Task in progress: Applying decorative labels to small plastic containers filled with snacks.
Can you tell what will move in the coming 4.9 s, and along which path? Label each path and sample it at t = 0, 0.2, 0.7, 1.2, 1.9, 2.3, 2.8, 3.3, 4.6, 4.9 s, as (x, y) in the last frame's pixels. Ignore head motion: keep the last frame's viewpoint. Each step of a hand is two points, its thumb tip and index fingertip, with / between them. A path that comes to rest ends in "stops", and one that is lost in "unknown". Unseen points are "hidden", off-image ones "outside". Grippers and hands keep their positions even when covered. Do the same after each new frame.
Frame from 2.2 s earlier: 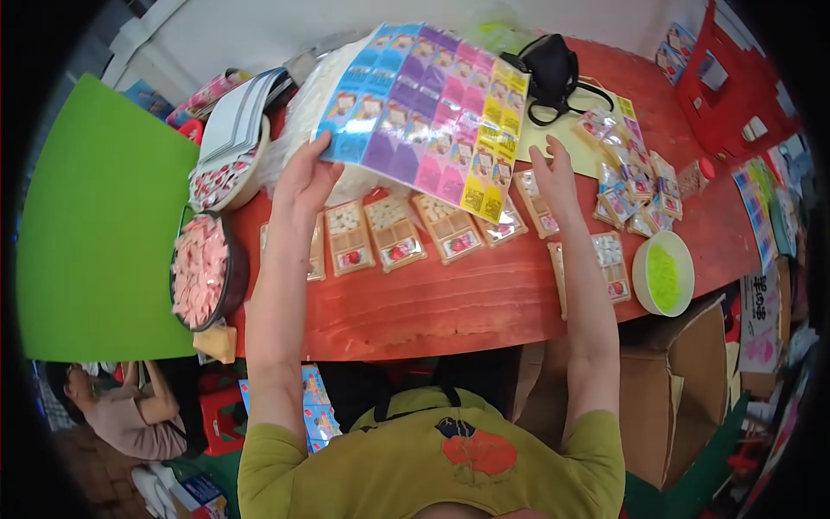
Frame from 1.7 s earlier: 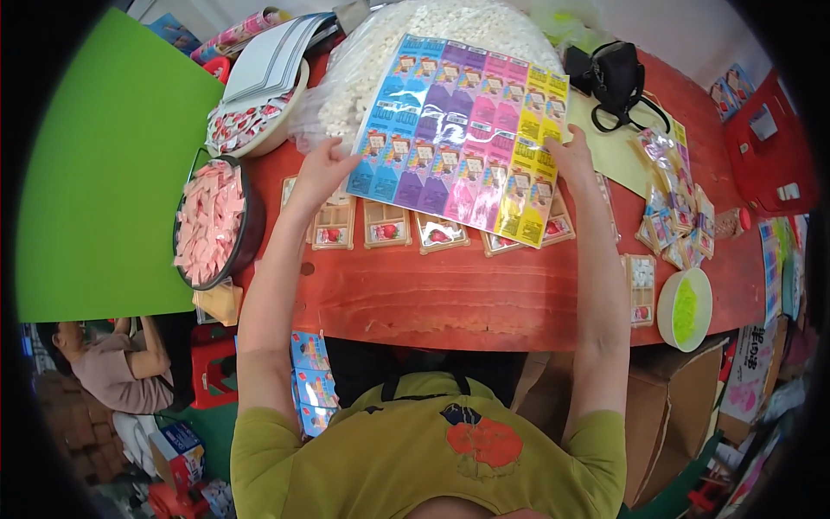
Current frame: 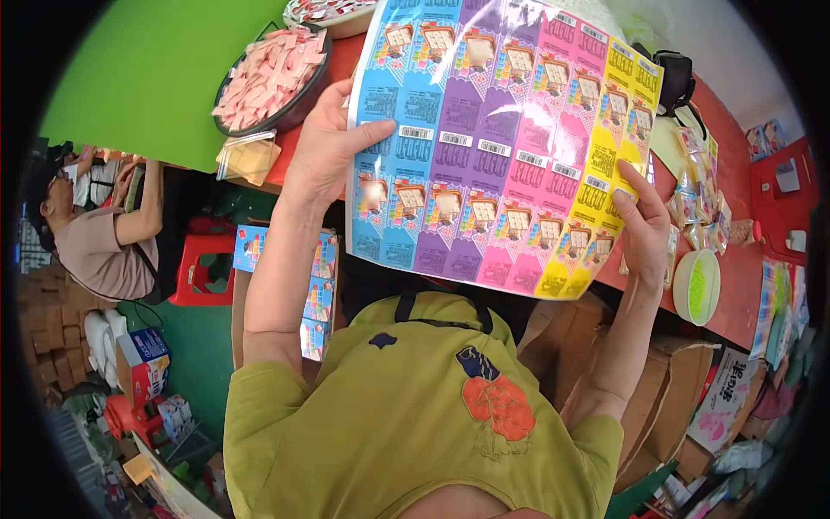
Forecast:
multicolored label sheet: (499, 145) (493, 154) (486, 170) (486, 188) (475, 179) (508, 148) (464, 208) (465, 217) (478, 163) (512, 96)
yellow label strip: hidden hidden hidden hidden hidden hidden (588, 291) (552, 261) (550, 257) (511, 181)
yellow label strip: hidden hidden hidden hidden hidden hidden (564, 276) (534, 252) (538, 233) (513, 150)
left hand: (390, 124)/(371, 87) (375, 131)/(344, 71) (372, 154)/(376, 106) (375, 180)/(388, 141) (360, 173)/(368, 153) (352, 126)/(357, 114) (361, 100)/(359, 88) (404, 120)/(414, 117) (365, 100)/(369, 92) (452, 133)/(470, 129)
right hand: (617, 196)/(620, 165) (611, 205)/(613, 175) (622, 231)/(630, 195) (599, 224)/(599, 197) (590, 248)/(589, 222) (627, 201)/(641, 182) (545, 159)/(551, 156) (573, 209)/(569, 212) (592, 205)/(584, 205) (572, 174)/(566, 169)

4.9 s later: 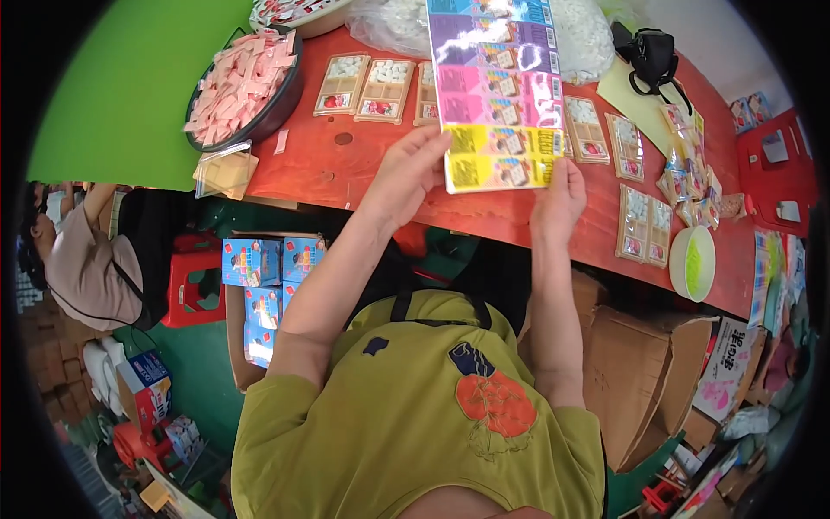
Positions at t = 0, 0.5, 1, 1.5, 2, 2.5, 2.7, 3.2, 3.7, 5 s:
multicolored label sheet: (498, 84) (481, 12) outside outside outside (472, 3) (471, 5) (471, 5) (471, 5) hidden
yellow label strip: (503, 173) (469, 63) (452, 27) (480, 36) (486, 41) (558, 42) (684, 114) (707, 295) (697, 309) (571, 208)
yellow label strip: (503, 140) (472, 42) (454, 13) (477, 22) (480, 25) (465, 21) (462, 20) (462, 20) (462, 20) hidden
plastic snack tray: (633, 223) (633, 223) (633, 223) (633, 223) (633, 223) (633, 223) (633, 223) (629, 219) (590, 225) (544, 209)
left hand: (440, 128)/(457, 122) (428, 58)/(435, 62) (434, 34)/(443, 35) (423, 29)/(430, 31) (429, 34)/(438, 35) (418, 36)/(425, 40) (409, 35)/(412, 34) (643, 262)/(651, 234) (600, 270)/(613, 227) (535, 187)/(535, 199)
right hand: (564, 161)/(557, 156) (534, 70)/(529, 68) (483, 26)/(487, 11) (441, 31)/(437, 26) (437, 30)/(439, 31) (600, 47)/(593, 41) (707, 141)/(705, 129) (729, 325)/(732, 310) (709, 336)/(714, 318) (614, 219)/(628, 197)

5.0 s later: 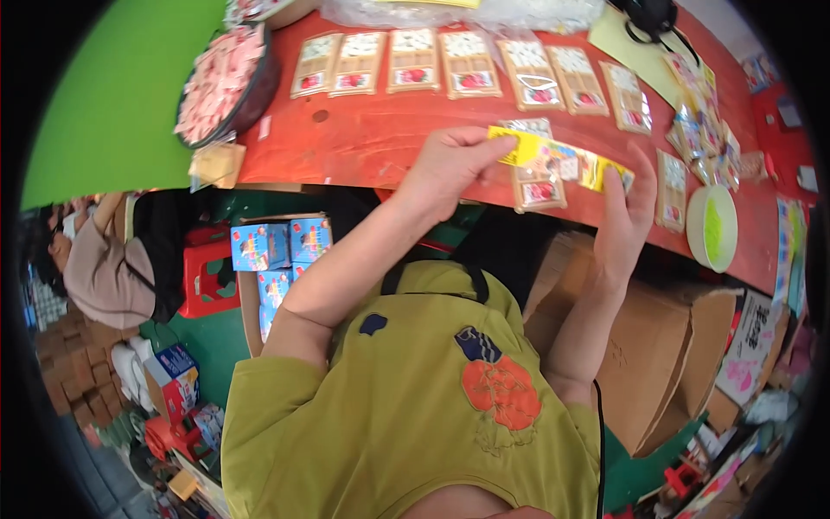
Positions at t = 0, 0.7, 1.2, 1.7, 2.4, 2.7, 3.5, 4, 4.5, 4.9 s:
yellow label strip: (560, 160) (539, 166) (518, 202) (520, 223) (519, 231) (518, 235) (552, 297) (501, 312) (509, 326) (542, 258)
plastic snack tray: (533, 166) (533, 166) (525, 194) (523, 216) (517, 228) (511, 232) (502, 298) (497, 345) (509, 339) (559, 262)
left hand: (512, 138)/(516, 152) (513, 174)/(503, 184) (494, 205)/(488, 209) (490, 211)/(495, 217) (498, 217)/(517, 225) (489, 214)/(502, 228) (467, 276)/(488, 269) (481, 321)/(502, 311) (482, 316)/(505, 316) (506, 254)/(518, 244)
right hand: (612, 171)/(627, 146) (575, 155)/(581, 132) (556, 204)/(549, 183) (536, 226)/(551, 209) (534, 238)/(554, 213) (532, 242)/(558, 215) (561, 305)/(553, 300) (528, 349)/(517, 336) (509, 312)/(510, 272) (553, 212)/(539, 185)

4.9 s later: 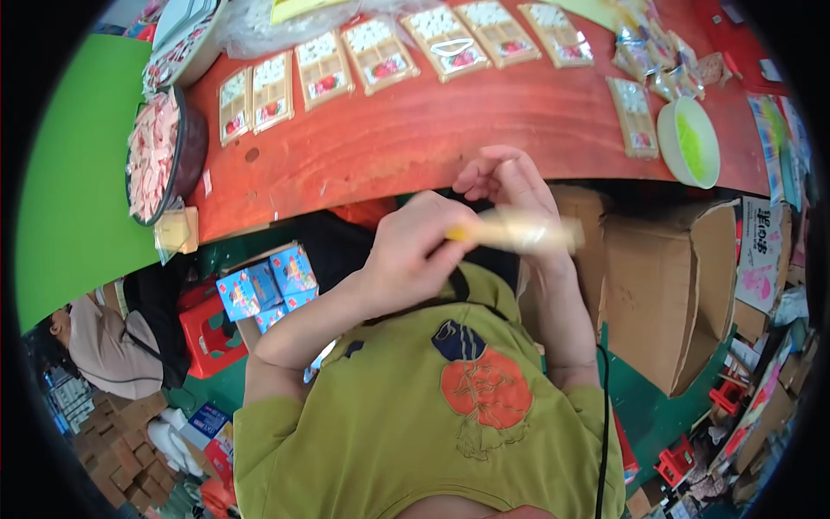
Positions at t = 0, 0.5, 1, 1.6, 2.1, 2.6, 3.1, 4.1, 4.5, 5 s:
multicolored label sheet: (309, 6) (309, 6) (309, 6) (309, 6) (309, 6) (309, 6) (309, 6) outside outside outside
yellow label strip: (499, 231) (628, 27) hidden hidden hidden hidden hidden hidden hidden hidden
plastic snack tray: (516, 232) (628, 27) hidden hidden hidden hidden hidden hidden hidden hidden
plastic snack tray: (633, 117) (633, 117) (620, 90) (512, 117) (495, 116) (433, 140) (428, 134) stops
left hand: (460, 238)/(468, 225) (491, 148)/(488, 128) (493, 154)/(496, 145) (470, 152)/(469, 133) (471, 150)/(469, 127) (440, 170)/(432, 150) (269, 22)/(262, 24) (284, 9)/(287, 4) (275, 17)/(280, 14) outside
right hand: (498, 178)/(475, 154) (625, 23)/(647, 23) (622, 87)/(637, 80) (504, 138)/(529, 105) (488, 139)/(500, 106) (440, 75)/(431, 58) outside (284, 2)/outside outside outside

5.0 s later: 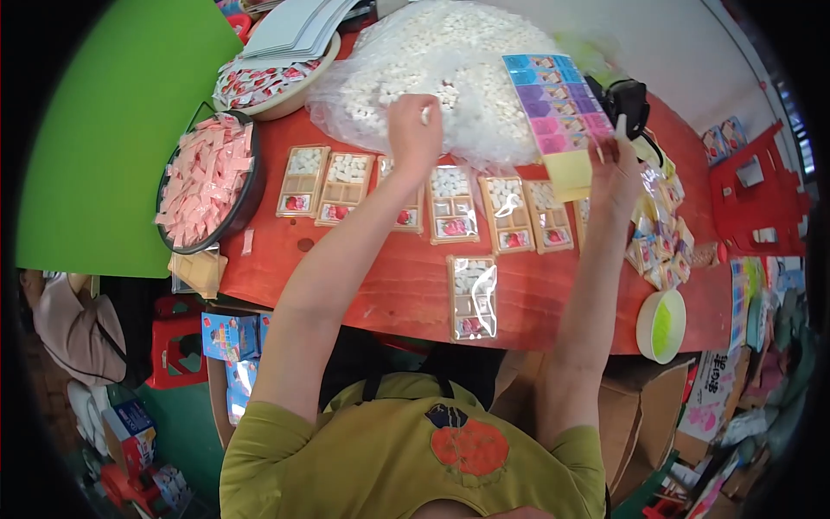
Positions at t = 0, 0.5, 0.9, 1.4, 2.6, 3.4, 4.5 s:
multicolored label sheet: (562, 119) (570, 120) (564, 88) (532, 76) (518, 84) stops
yellow label strip: (620, 130) (651, 120) (658, 162) (623, 148) (496, 150) (466, 112) (487, 310)
left hand: (429, 106)/(421, 100) (560, 146)/(524, 144) (523, 104)/(509, 85) (481, 85)/(472, 73) (539, 127)/(528, 125) (436, 57)/(448, 61) (429, 295)/(424, 294)
right hand: (620, 136)/(616, 134) (664, 131)/(656, 128) (692, 188)/(690, 196) (661, 178)/(661, 190) (566, 155)/(565, 149) (562, 118)/(553, 115) (537, 315)/(542, 300)

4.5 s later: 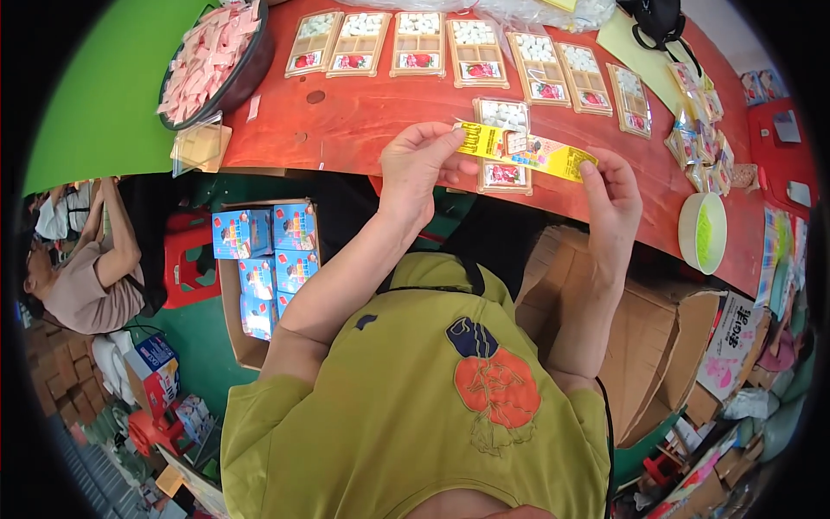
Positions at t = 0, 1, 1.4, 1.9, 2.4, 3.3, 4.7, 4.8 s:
yellow label strip: (524, 149) (491, 173) (474, 188) (475, 198) (439, 229) (447, 229) (516, 197) (538, 175)
plastic snack tray: (503, 145) (503, 145) (477, 183) (475, 182) (510, 263) (522, 264) (523, 183) (543, 157)
left hand: (457, 132)/(451, 133) (442, 167)/(432, 167) (440, 201)/(418, 205) (464, 210)/(474, 195) (488, 263)/(497, 247) (463, 230)/(420, 200) (509, 206)/(539, 170) (531, 192)/(533, 127)
right hand: (582, 165)/(587, 150) (544, 185)/(516, 166) (526, 195)/(499, 179) (537, 192)/(544, 167) (509, 254)/(524, 233) (501, 264)/(526, 231) (516, 206)/(524, 176) (548, 181)/(559, 148)

